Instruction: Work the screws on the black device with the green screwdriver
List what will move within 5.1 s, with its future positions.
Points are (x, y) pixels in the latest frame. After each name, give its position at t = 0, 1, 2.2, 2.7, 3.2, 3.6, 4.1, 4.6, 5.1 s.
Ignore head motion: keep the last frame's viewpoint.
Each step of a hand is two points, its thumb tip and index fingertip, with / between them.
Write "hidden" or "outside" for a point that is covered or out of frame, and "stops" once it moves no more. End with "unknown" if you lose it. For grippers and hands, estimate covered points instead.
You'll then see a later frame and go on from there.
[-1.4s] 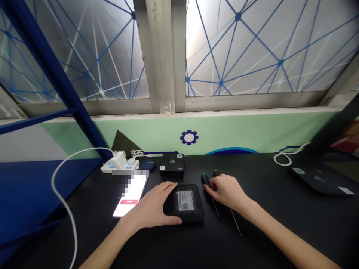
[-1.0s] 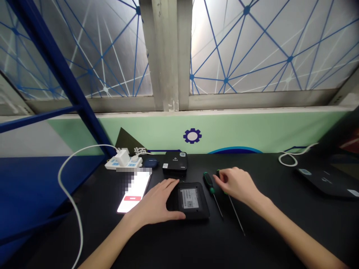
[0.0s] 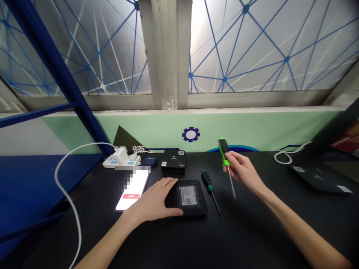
bright green and black screwdriver: (227, 164) (206, 177) (219, 169) (222, 168) (227, 172) (226, 172) (223, 174) (224, 176) (224, 179)
right hand: (227, 154)/(226, 164) (204, 174)/(203, 175) (219, 162)/(219, 166) (222, 161)/(221, 165) (224, 161)/(224, 167) (222, 162)/(223, 168) (220, 164)/(221, 170) (221, 169)/(222, 173) (221, 174)/(224, 180)

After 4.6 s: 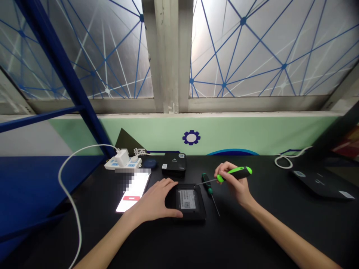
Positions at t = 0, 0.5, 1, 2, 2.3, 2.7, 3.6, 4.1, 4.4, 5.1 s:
bright green and black screwdriver: (222, 178) (222, 181) (220, 180) (198, 172) (199, 174) (194, 178) (202, 171) (201, 170) (204, 173) (200, 168)
right hand: (221, 171)/(222, 176) (220, 177)/(223, 183) (216, 174)/(220, 182) (195, 179)/(192, 179) (195, 181)/(194, 182) (194, 185)/(193, 188) (195, 180)/(200, 183) (196, 180)/(197, 182) (196, 181)/(197, 184) (195, 174)/(193, 186)

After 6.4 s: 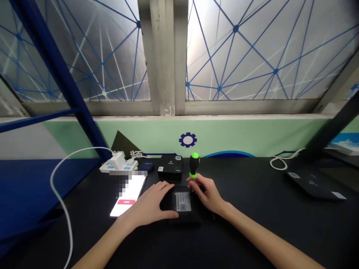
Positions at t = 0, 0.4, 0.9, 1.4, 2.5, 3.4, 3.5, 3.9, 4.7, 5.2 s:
bright green and black screwdriver: (193, 173) (195, 173) (199, 173) (202, 176) (202, 176) (196, 173) (197, 175) (200, 174) (197, 173) (197, 175)

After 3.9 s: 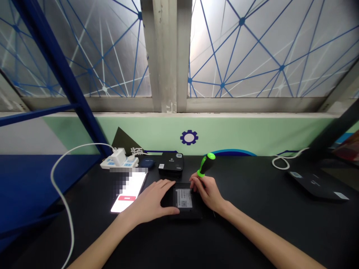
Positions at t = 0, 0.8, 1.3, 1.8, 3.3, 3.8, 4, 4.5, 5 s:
right hand: (194, 179)/(192, 187) (194, 179)/(191, 182) (194, 180)/(192, 184) (192, 180)/(192, 183) (193, 175)/(193, 184) (194, 177)/(192, 178) (189, 177)/(195, 180) (186, 181)/(196, 184) (191, 173)/(193, 183)

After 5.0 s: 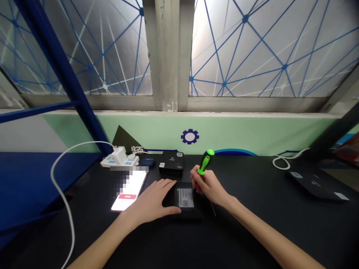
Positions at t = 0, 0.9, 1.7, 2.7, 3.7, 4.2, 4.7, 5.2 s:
bright green and black screwdriver: (201, 170) (198, 171) (197, 170) (195, 170) (206, 163) (205, 167) (203, 170) (206, 180)
left hand: (180, 211)/(178, 181) (179, 211)/(176, 181) (174, 195)/(178, 182) (173, 197)/(178, 182) (172, 196)/(166, 196) (171, 195)/(167, 195) (175, 196)/(175, 183) (174, 196)/(173, 184)
right hand: (192, 172)/(194, 182) (194, 176)/(192, 184) (189, 179)/(197, 180) (191, 178)/(194, 181) (200, 172)/(201, 174) (198, 174)/(199, 177) (198, 174)/(197, 178) (201, 172)/(200, 182)

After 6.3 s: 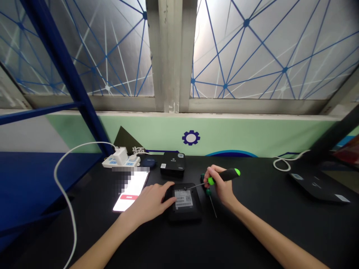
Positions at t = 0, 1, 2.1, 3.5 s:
bright green and black screwdriver: (213, 180) (212, 176) (216, 178) (219, 173)
left hand: (175, 197)/(175, 184) (176, 199)/(182, 189) (176, 198)/(186, 193) (180, 201)/(174, 182)
right hand: (208, 168)/(209, 180) (207, 164)/(208, 174) (210, 167)/(213, 177) (212, 163)/(216, 172)

